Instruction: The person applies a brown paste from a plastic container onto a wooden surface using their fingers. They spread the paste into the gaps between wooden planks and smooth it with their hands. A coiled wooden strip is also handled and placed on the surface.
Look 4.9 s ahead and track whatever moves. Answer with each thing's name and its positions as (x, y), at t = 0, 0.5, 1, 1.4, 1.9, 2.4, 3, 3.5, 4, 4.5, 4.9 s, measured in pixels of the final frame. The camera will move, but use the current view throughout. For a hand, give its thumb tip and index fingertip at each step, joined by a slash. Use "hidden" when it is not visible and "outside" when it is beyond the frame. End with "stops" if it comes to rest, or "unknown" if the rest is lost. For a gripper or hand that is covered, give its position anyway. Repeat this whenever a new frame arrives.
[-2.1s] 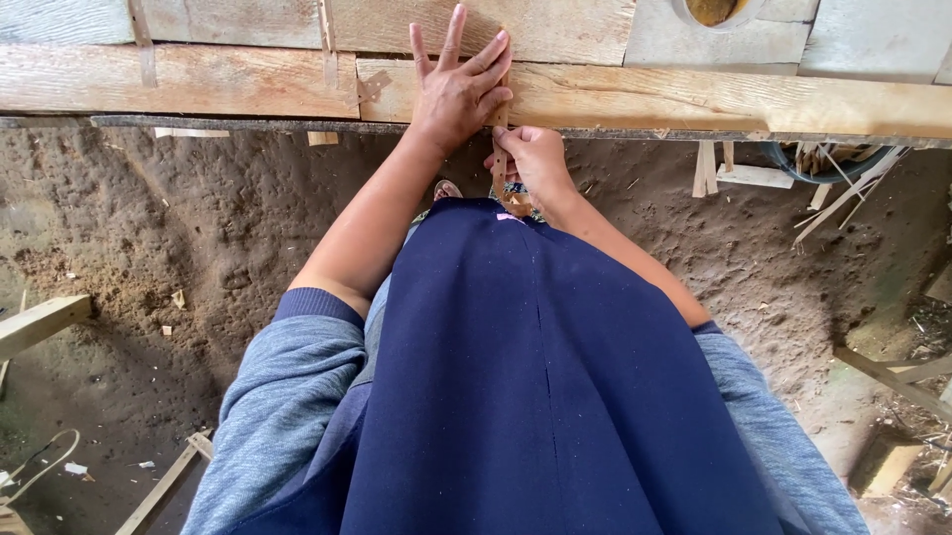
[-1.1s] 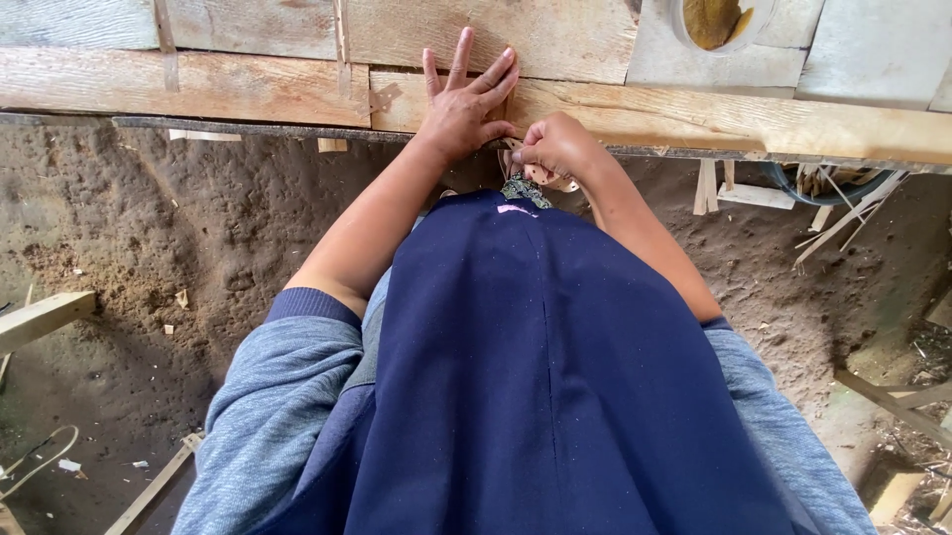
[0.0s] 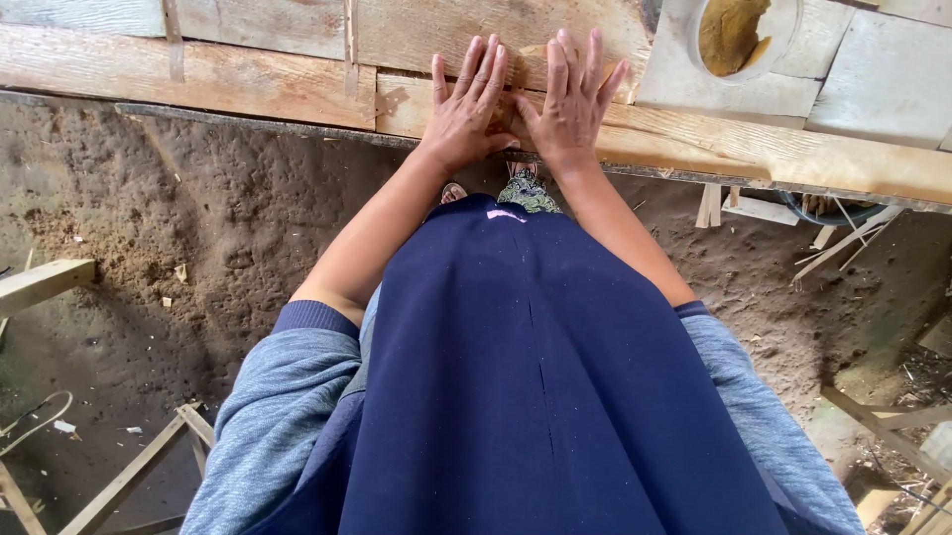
perforated brown paper tape strip: (533, 62) (540, 24) (572, 40) (569, 68) (569, 97) (718, 61) (769, 32) (760, 2) (805, 2) (942, 33) (832, 77)
left hand: (517, 143)/(502, 51) (520, 145)/(504, 50) (519, 145)/(504, 50) (525, 153)/(510, 55) (559, 97)/(560, 91) (720, 67)/(719, 67) (741, 10)/outside outside/(748, 18) outside outside (863, 16)/(876, 12)
right hand: (513, 95)/(551, 42) (506, 55)/(556, 12) (510, 98)/(544, 34) (511, 140)/(537, 66) (551, 110)/(553, 103) (711, 65)/(709, 27) (821, 47)/outside (684, 72)/outside (686, 77)/outside (842, 60)/(841, 38) (834, 73)/(801, 79)

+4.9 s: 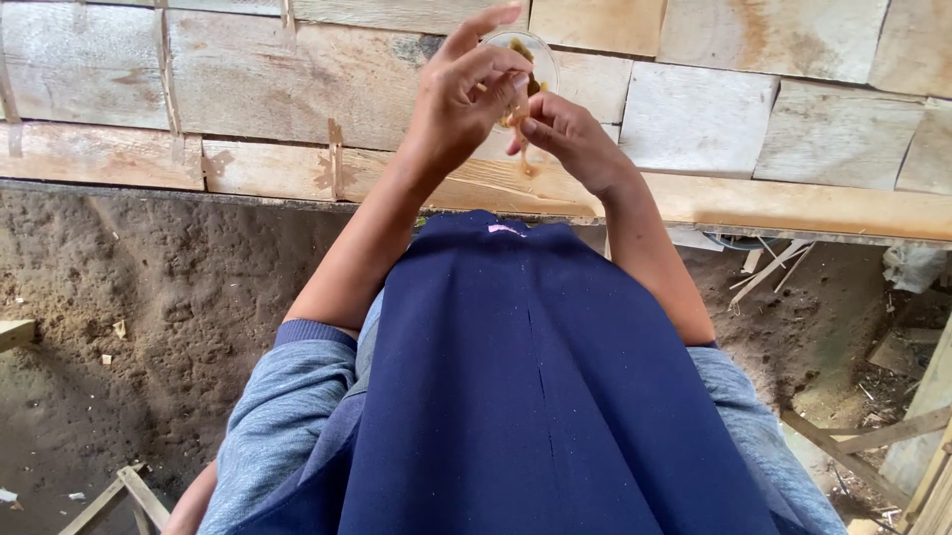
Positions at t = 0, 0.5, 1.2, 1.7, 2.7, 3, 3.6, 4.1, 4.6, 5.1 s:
perforated brown paper tape strip: (522, 126) (524, 116) (515, 91) (296, 131) (169, 170) (169, 172) (177, 185) (187, 191) (190, 198) (180, 203)
left hand: (522, 75)/(528, 72) (446, 80)/(469, 23) (484, 95)/(484, 48) (262, 81)/(257, 59) (162, 112)/(165, 117) (162, 111)/(161, 114) (200, 146)/(203, 120) (198, 147)/(202, 117) (196, 154)/(199, 116) (205, 183)/(198, 115)
right hand: (516, 124)/(515, 129) (522, 122)/(521, 136) (517, 102)/(514, 118) (296, 143)/(300, 157) (157, 173)/(159, 195) (158, 171)/(160, 189) (149, 169)/(156, 191) (177, 198)/(187, 195) (184, 212)/(191, 209) (167, 210)/(170, 212)

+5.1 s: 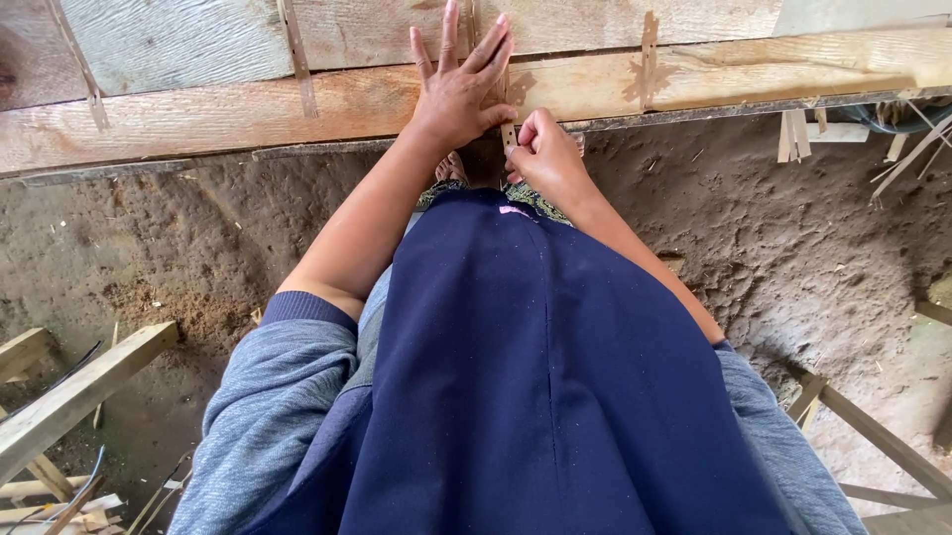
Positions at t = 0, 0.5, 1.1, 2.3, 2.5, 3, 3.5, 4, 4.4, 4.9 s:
perforated brown paper tape strip: (509, 140) (518, 134) hidden outside outside outside outside outside outside outside
left hand: (521, 115)/(512, 36) (522, 121)/(513, 34) (513, 121)/(501, 21) (515, 122)/(497, 23) (516, 99)/(496, 13) outside outside outside outside outside
right hand: (511, 147)/(526, 146) (528, 143)/(531, 129) (511, 70)/(539, 1) outside outside (652, 36)/outside outside outside outside outside

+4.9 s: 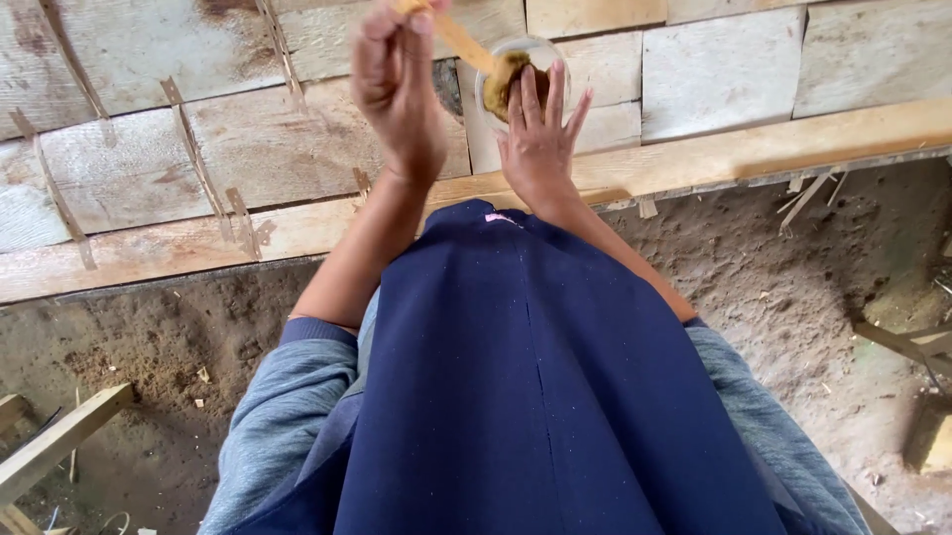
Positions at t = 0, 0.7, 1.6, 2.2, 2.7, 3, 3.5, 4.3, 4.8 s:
perforated brown paper tape strip: (464, 43) (460, 113) (468, 121) (465, 120) (464, 121) (464, 120) (462, 118) (460, 127) (463, 135)
left hand: (419, 26)/(426, 28) (456, 80)/(436, 63) (454, 40)/(449, 26) (456, 48)/(449, 44) (455, 50)/(448, 49) (456, 51)/(446, 49) (449, 45)/(428, 16) (462, 79)/(463, 46) (467, 102)/(466, 57)
right hand: (494, 134)/(512, 83) (468, 144)/(468, 144) (474, 178)/(471, 189) (469, 173)/(468, 187) stops

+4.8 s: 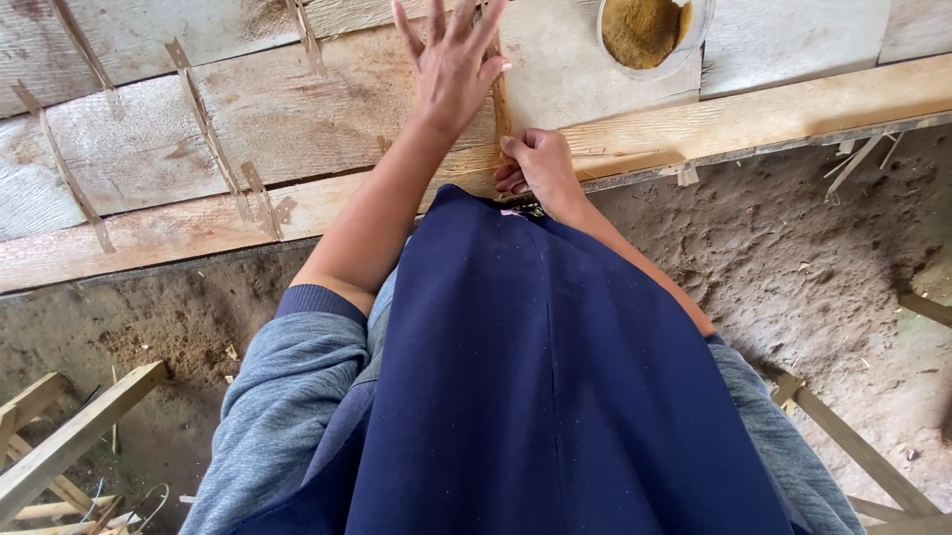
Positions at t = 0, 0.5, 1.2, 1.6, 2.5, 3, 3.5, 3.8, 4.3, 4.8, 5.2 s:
perforated brown paper tape strip: (501, 97) (506, 98) (502, 93) (505, 95) (499, 76) stops
left hand: (503, 58)/(504, 3) (517, 95)/(506, 26) (514, 113)/(513, 57) (520, 135)/(517, 57) (518, 144)/(488, 41) (519, 142)/(494, 40) (520, 142)/(492, 40) (519, 147)/(486, 36) (514, 117)/(510, 49) (522, 122)/(506, 49) (511, 176)/(513, 61)
right hand: (501, 140)/(504, 161) (502, 141)/(506, 162) (501, 135)/(502, 164) (506, 146)/(518, 174) (482, 26)/outside outside outside (476, 34)/outside (496, 125)/(516, 53) (502, 156)/(519, 82) (499, 157)/(518, 98)

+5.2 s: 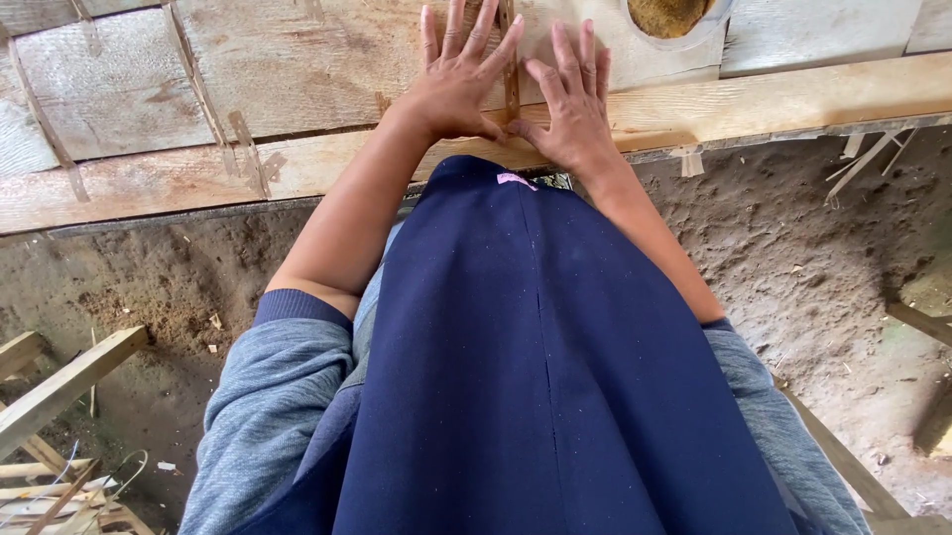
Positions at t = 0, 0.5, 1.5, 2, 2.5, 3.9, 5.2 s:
left hand: (510, 147)/(520, 21) (500, 146)/(516, 18) (442, 27)/outside (440, 33)/outside (443, 35)/outside (413, 41)/outside outside
right hand: (499, 126)/(523, 64) (498, 152)/(520, 57) outside outside outside (482, 55)/(478, 37) outside

